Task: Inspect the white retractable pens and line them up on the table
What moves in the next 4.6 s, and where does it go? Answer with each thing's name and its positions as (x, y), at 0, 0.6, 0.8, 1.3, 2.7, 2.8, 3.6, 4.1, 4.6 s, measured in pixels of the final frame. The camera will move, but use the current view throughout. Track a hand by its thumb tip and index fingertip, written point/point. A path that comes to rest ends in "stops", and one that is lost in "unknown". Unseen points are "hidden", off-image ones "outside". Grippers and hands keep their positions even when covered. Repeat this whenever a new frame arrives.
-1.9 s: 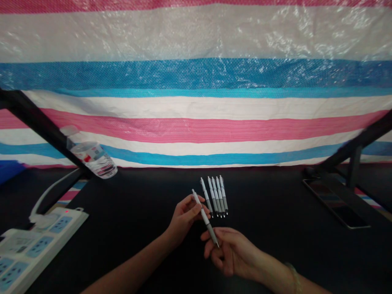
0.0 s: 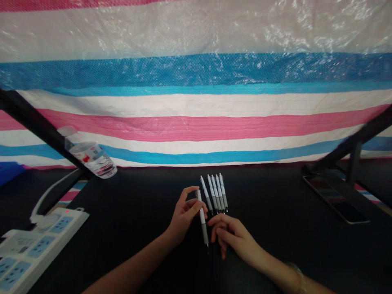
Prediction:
white retractable pen with grey grip: (203, 219) (200, 210) (197, 204) (202, 197) stops
white retractable pen with grey grip: (206, 195) (206, 195) (206, 195) (209, 198) (213, 233) (213, 233) (210, 229) stops
left hand: (202, 201)/(199, 190) (201, 195)/(194, 183) (199, 190)/(194, 178) (203, 185)/(201, 175) (202, 231)/(199, 237) (200, 230)/(199, 236) (195, 229)/(195, 233) (194, 229)/(195, 232) (186, 227)/(188, 232)
right hand: (213, 229)/(209, 227) (214, 233)/(210, 238) (217, 233)/(204, 228) (211, 224)/(208, 224) (228, 235)/(222, 237) (229, 238)/(222, 233) (234, 221)/(234, 242) (233, 221)/(231, 234) (234, 231)/(236, 228)

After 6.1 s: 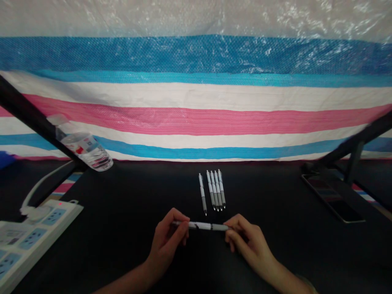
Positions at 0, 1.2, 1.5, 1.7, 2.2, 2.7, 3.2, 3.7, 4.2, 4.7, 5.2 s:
white retractable pen with grey grip: (203, 225) (203, 221) (196, 218) (197, 223) (198, 227) (196, 224) (197, 212) (200, 195) stops
white retractable pen with grey grip: (211, 190) (211, 190) (211, 190) (211, 190) (211, 190) (211, 190) (211, 190) (211, 190) (211, 190) (232, 221) (213, 227)
left hand: (188, 222)/(188, 226) (196, 220)/(193, 211) (195, 211)/(198, 203) (199, 212)/(192, 187) (201, 215)/(194, 195) (198, 213)/(190, 193) (201, 202)/(194, 182) (201, 189)/(198, 174) (198, 233)/(210, 224) (194, 224)/(200, 208) (201, 231)/(200, 232)
right hand: (227, 230)/(225, 234) (221, 229)/(226, 246) (213, 239)/(215, 254) (213, 239)/(211, 249) (214, 240)/(210, 249) (213, 237)/(211, 247) (215, 234)/(211, 243) (217, 234)/(213, 240) (211, 219)/(206, 215) (244, 232)/(245, 231) (236, 215)/(235, 222)

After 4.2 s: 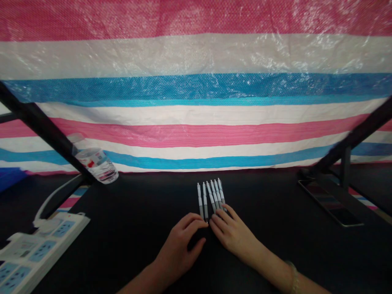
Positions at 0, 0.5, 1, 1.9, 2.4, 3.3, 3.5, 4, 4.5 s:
white retractable pen with grey grip: (211, 198) (231, 224) (215, 232) (208, 232) (208, 233) (206, 231) (206, 231) (202, 223) (205, 231)
left hand: (201, 240)/(211, 230) (197, 231)/(202, 214) (204, 237)/(203, 238) (193, 231)/(191, 237) (192, 231)/(191, 237) (190, 229)/(189, 234) (190, 229)/(190, 234) (179, 222)/(179, 226) (184, 223)/(184, 229)
right hand: (213, 227)/(208, 223) (243, 235)/(243, 233) (235, 220)/(236, 228) (228, 231)/(230, 241) (233, 223)/(236, 248) (230, 226)/(232, 242) (229, 229)/(232, 236) (247, 219)/(250, 222) (241, 223)/(243, 225)

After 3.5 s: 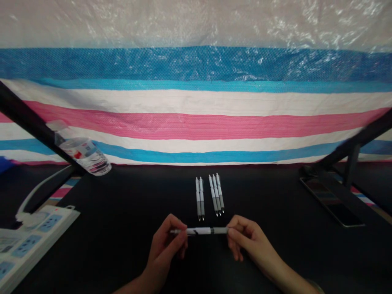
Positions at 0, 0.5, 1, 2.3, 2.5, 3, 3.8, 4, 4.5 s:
white retractable pen with grey grip: (202, 231) (197, 223) (200, 231) (210, 237) (212, 239) (206, 236) (205, 235) (208, 242) (206, 237)
left hand: (184, 229)/(184, 233) (172, 222)/(172, 225) (178, 222)/(177, 228) (196, 240)/(194, 243) (196, 244)/(197, 250) (191, 237)/(191, 241) (191, 240)/(190, 243) (192, 242)/(192, 245) (191, 238)/(191, 242)
right hand: (226, 229)/(228, 235) (246, 219)/(248, 221) (240, 224)/(241, 225) (233, 226)/(244, 261) (231, 221)/(246, 259) (230, 237)/(225, 238) (229, 240)/(225, 237) (227, 241)/(221, 233) (227, 236)/(232, 252)

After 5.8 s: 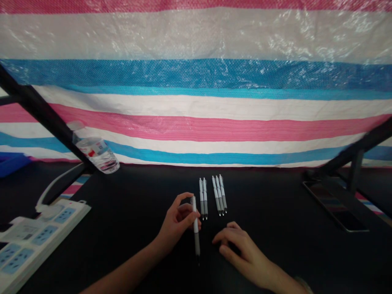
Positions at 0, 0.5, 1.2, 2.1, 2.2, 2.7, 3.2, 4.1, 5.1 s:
white retractable pen with grey grip: (196, 227) (196, 222) (191, 214) (200, 198) (200, 198) (198, 196) stops
white retractable pen with grey grip: (216, 195) (216, 195) (216, 195) (216, 197) (217, 200) (221, 208) (237, 213) (214, 232) (209, 227)
left hand: (199, 213)/(194, 197) (198, 212)/(191, 192) (193, 204)/(185, 188) (200, 222)/(206, 213) (201, 225)/(209, 217) (204, 216)/(211, 208) (206, 241)/(210, 210) (202, 235)/(199, 236) (193, 224)/(192, 228)
right hand: (219, 248)/(214, 248) (218, 248)/(214, 248) (219, 245)/(215, 246) (220, 227)/(212, 218) (220, 229)/(213, 223) (229, 235)/(219, 234) (256, 216)/(262, 222) (231, 221)/(235, 232) (231, 224)/(232, 231)

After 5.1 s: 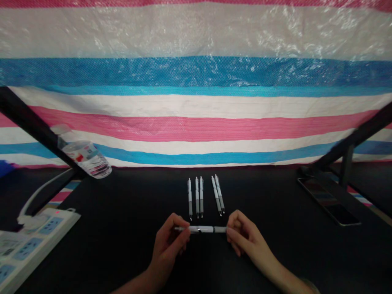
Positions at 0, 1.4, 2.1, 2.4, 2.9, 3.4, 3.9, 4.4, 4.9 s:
white retractable pen with grey grip: (204, 229) (203, 223) (204, 220) (207, 228) (206, 229) (202, 229) (202, 229) (203, 233) (193, 223)
left hand: (188, 228)/(187, 231) (178, 223)/(178, 225) (180, 220)/(180, 224) (189, 224)/(187, 227) (191, 227)/(189, 230) (185, 225)/(185, 228) (184, 226)/(184, 228) (187, 227)/(187, 224) (188, 216)/(192, 210)
right hand: (227, 225)/(229, 232) (237, 220)/(239, 224) (239, 220)/(240, 223) (230, 230)/(230, 230) (228, 228)/(229, 252) (224, 233)/(221, 234) (223, 234)/(221, 239) (222, 242)/(229, 266) (214, 258)/(208, 254)

